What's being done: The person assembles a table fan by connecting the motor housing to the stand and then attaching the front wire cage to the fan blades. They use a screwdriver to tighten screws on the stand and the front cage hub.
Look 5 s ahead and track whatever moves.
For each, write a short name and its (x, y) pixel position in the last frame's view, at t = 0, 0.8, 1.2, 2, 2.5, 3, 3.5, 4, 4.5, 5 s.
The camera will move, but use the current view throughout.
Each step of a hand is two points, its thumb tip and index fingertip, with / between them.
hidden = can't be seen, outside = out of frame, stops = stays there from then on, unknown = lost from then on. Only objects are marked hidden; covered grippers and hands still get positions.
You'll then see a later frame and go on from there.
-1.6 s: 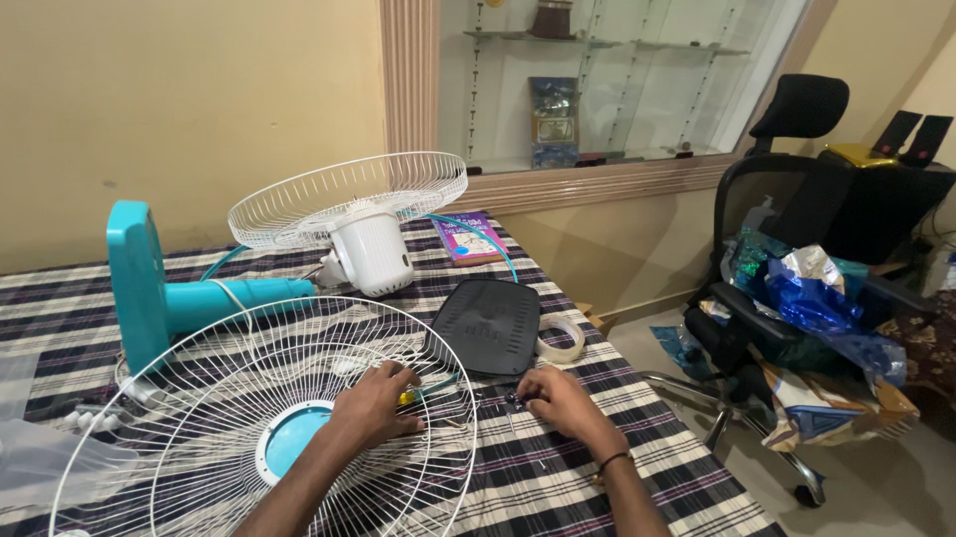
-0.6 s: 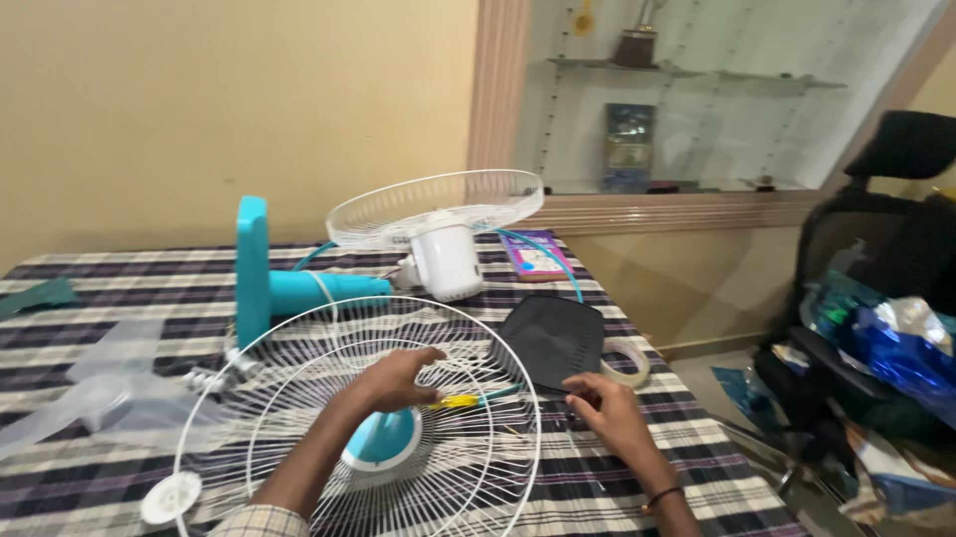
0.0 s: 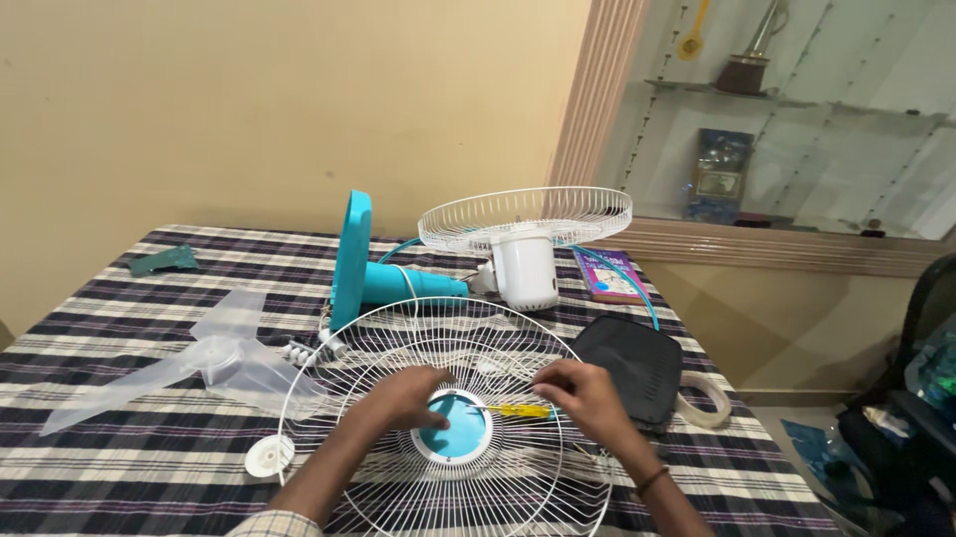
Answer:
yellow-handled screwdriver: (517, 410) (517, 410) (517, 410) (474, 358) (471, 369) stops
left hand: (444, 430)/(450, 380) (481, 415)/(486, 395) (476, 391)/(475, 395) (452, 360)/(451, 360) (443, 373)/(442, 353) (459, 437)/(461, 367) (462, 463)/(465, 381) stops
right hand: (538, 388)/(537, 383) (509, 393)/(508, 385) (519, 377)/(519, 375) (521, 376)/(521, 373) (518, 391)/(517, 386) (517, 399)/(514, 392) (496, 390)/(491, 384) (496, 405)/(489, 400) (493, 409)/(487, 404) (486, 412)/(492, 408)

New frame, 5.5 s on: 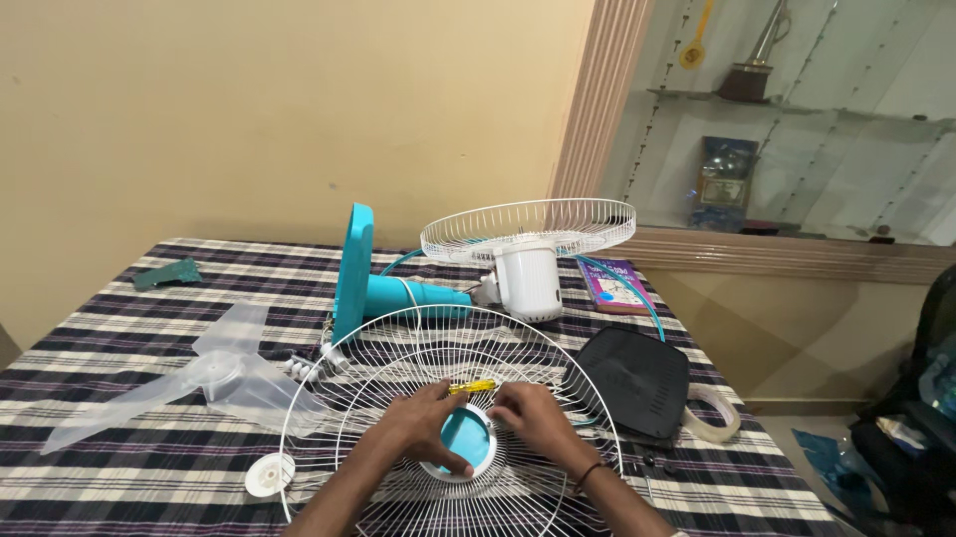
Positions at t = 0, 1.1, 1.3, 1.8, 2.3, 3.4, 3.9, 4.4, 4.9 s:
left hand: (463, 480)/(462, 394) (446, 473)/(458, 388) (446, 473)/(458, 387) (447, 472)/(455, 381) (451, 440)/(449, 376) (451, 392)/(456, 375) (447, 386)/(449, 382) (440, 381)/(445, 376) (463, 383)/(464, 362)
right hand: (487, 414)/(497, 411) (494, 419)/(491, 414) (486, 421)/(495, 416) (494, 425)/(487, 418) (489, 423)/(495, 417) (530, 372)/(533, 367) (520, 398)/(521, 394) (518, 395)/(519, 377) (513, 361)/(502, 346)

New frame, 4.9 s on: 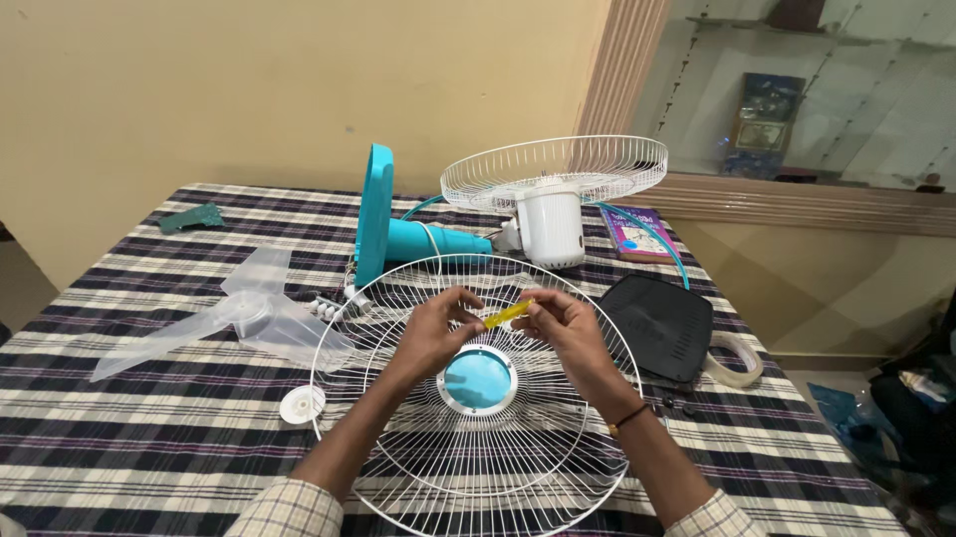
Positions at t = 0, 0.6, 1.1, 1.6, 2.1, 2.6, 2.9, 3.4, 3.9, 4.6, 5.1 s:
yellow-handled screwdriver: (503, 316) (507, 329) (490, 371) (489, 367) (488, 370) (483, 373) (483, 372) (473, 376) (490, 358) (486, 373) (487, 372)
left hand: (481, 328)/(482, 308) (486, 354)/(485, 329) (459, 443)/(465, 355) (464, 442)/(448, 336) (461, 443)/(444, 337) (463, 429)/(448, 339) (461, 428)/(448, 359) (462, 431)/(449, 359) (461, 430)/(453, 349) stops
right hand: (532, 306)/(520, 292) (515, 326)/(513, 310) (495, 359)/(492, 348) (492, 357)/(490, 344) (492, 360)/(489, 347) (481, 369)/(478, 349) (485, 368)/(474, 348) (462, 376)/(477, 363) (486, 352)/(501, 352) (489, 362)/(480, 345) (488, 359)/(479, 345)

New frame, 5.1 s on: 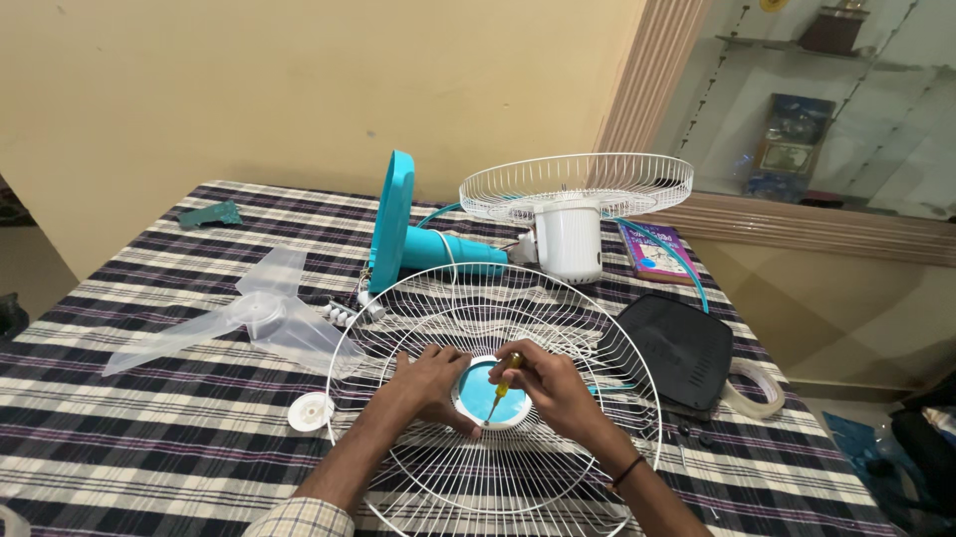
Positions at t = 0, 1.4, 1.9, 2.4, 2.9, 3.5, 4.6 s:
yellow-handled screwdriver: (503, 386) (497, 384) (508, 362) (499, 382) (490, 383) (496, 377) (502, 383)
right hand: (504, 373)/(495, 358) (485, 373)/(508, 374) (510, 355)/(511, 318) (501, 372)/(492, 335) (487, 379)/(476, 347) (481, 375)/(503, 370) (501, 382)/(492, 342)

